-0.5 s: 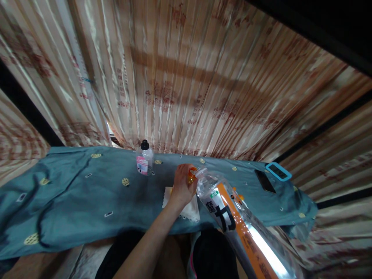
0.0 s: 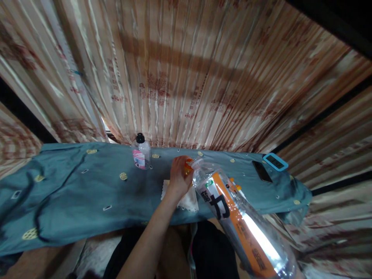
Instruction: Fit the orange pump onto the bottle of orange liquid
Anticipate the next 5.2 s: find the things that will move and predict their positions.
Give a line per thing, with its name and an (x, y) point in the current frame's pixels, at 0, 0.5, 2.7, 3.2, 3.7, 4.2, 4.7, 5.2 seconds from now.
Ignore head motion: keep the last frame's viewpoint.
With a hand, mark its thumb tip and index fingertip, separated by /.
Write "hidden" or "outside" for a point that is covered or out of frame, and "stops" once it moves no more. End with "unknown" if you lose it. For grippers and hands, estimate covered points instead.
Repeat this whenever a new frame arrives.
large clear plastic bottle with orange label: hidden hidden hidden (235, 219) (232, 217) (230, 218) (230, 214) (233, 219)

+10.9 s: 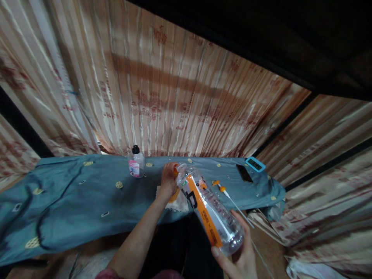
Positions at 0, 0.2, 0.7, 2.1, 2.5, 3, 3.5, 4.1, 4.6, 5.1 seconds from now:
left hand: (180, 171)/(180, 170) (180, 170)/(180, 170) (181, 171)/(180, 170) (180, 171)/(180, 169) (180, 171)/(180, 169) (180, 171)/(180, 169) (181, 171)/(180, 170) (183, 172)/(177, 159) (181, 184)/(179, 161) (160, 189)/(163, 181)

